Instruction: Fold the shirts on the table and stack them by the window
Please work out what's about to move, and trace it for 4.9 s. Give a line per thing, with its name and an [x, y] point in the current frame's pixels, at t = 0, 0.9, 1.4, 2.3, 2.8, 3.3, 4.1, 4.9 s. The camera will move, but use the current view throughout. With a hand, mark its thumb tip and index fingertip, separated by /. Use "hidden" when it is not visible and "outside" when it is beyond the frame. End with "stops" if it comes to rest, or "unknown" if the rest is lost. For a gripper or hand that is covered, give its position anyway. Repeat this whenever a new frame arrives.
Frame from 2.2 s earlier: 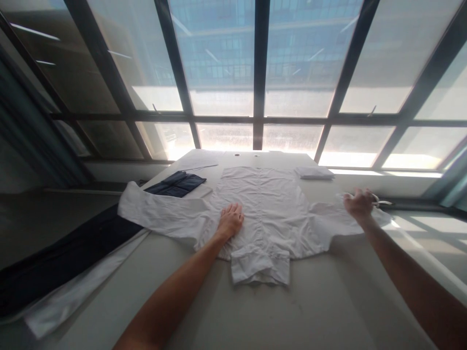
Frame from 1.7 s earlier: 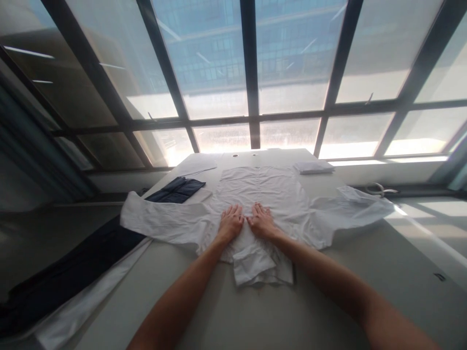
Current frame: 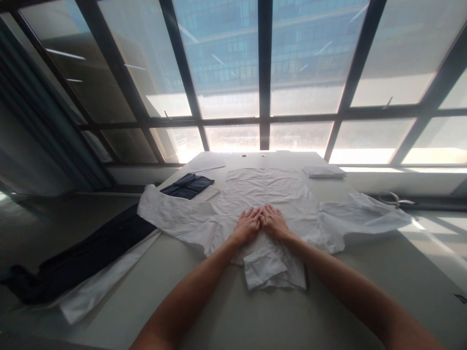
left hand: [260, 222]/[264, 212] [232, 217]/[232, 207] [272, 232]/[275, 219] [270, 233]/[273, 220] [246, 227]/[244, 215] [236, 226]/[235, 214] [252, 237]/[253, 223] [271, 221]/[269, 210]
right hand: [260, 216]/[261, 207] [299, 208]/[303, 201] [273, 224]/[270, 213] [275, 224]/[272, 211] [300, 223]/[301, 212] [302, 222]/[304, 210] [291, 227]/[292, 215] [294, 235]/[293, 221]

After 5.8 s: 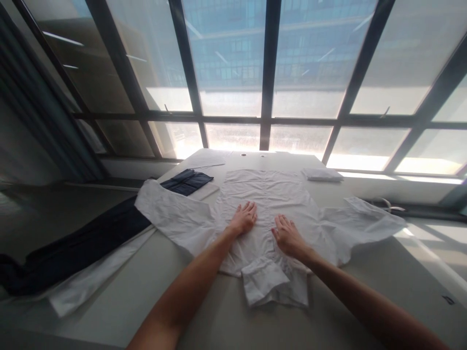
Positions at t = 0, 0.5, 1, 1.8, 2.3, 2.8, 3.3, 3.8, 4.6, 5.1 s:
white long-sleeved shirt: [269, 223] [267, 223] [268, 223] [267, 223] [267, 225] [265, 234] stops
right hand: [272, 229]/[274, 217] [267, 210]/[270, 201] [296, 201]/[301, 195] [295, 211]/[299, 203] [298, 214]/[300, 205] [298, 221]/[301, 210] [299, 222]/[302, 211] [300, 221]/[302, 211] [281, 200]/[283, 193] [294, 197]/[298, 191]

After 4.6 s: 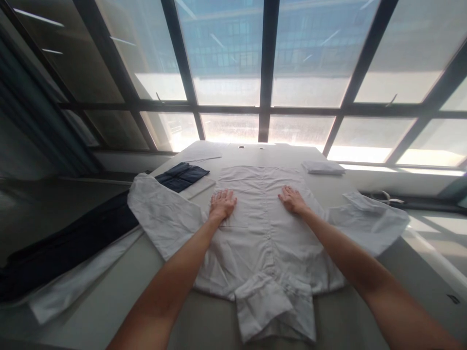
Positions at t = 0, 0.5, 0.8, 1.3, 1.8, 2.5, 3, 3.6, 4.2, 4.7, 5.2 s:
white long-sleeved shirt: [267, 229] [267, 230] [266, 230] [265, 231] [266, 238] stops
left hand: [235, 199]/[232, 191] [238, 198]/[235, 191] [272, 206]/[271, 196] unknown
right hand: [280, 195]/[283, 188] [294, 192]/[298, 185] [294, 192]/[298, 186] [294, 192]/[298, 185] [296, 198]/[300, 190] [254, 196]/[253, 189] [294, 182]/[298, 177] [264, 195]/[263, 187] [266, 194]/[263, 185] [275, 180]/[276, 174] [285, 176]/[287, 171]

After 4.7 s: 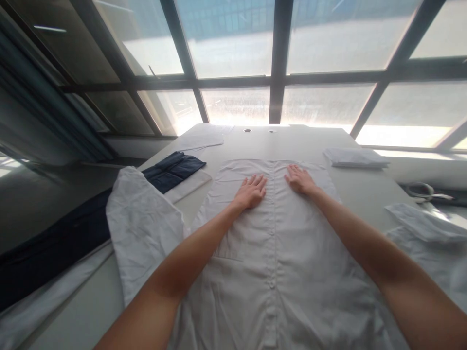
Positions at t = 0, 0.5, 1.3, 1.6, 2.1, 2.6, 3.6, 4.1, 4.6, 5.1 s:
white long-sleeved shirt: [274, 252] [272, 251] [273, 253] [273, 254] [274, 253] [273, 251] [272, 254] [270, 249] [272, 254] [270, 239]
left hand: [266, 190]/[268, 179] [266, 179]/[270, 171] [258, 171]/[259, 163] [268, 173]/[271, 166] [258, 169]/[257, 162] [273, 175]/[273, 168] [267, 198]/[267, 186] [235, 189]/[230, 181] [243, 282]/[247, 250] [239, 260]/[245, 236]
right hand: [286, 175]/[288, 167] [300, 169]/[304, 163] [270, 174]/[269, 166] [271, 172]/[273, 163] [272, 172]/[273, 163] [274, 170]/[279, 160] [275, 200]/[279, 187] [317, 196]/[322, 187] [289, 262]/[293, 235] [305, 254]/[309, 231]

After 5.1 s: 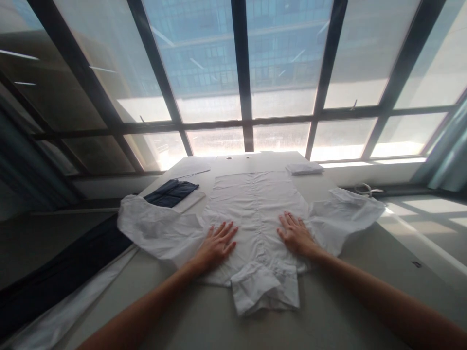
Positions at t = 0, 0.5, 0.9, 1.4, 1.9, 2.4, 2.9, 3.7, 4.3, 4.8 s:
white long-sleeved shirt: [255, 226] [255, 220] [255, 218] [256, 218] [257, 218] [259, 218] [253, 216] stops
left hand: [235, 243]/[238, 228] [234, 237]/[237, 224] [234, 236]/[237, 223] [233, 235]/[236, 222] [233, 236]/[237, 223] [234, 236]/[236, 224] [288, 207]/[287, 197] [237, 179]/[241, 174] [227, 193]/[232, 188] [219, 192]/[224, 185]
right hand: [279, 230]/[280, 216] [289, 219]/[290, 210] [344, 200]/[340, 198] unknown

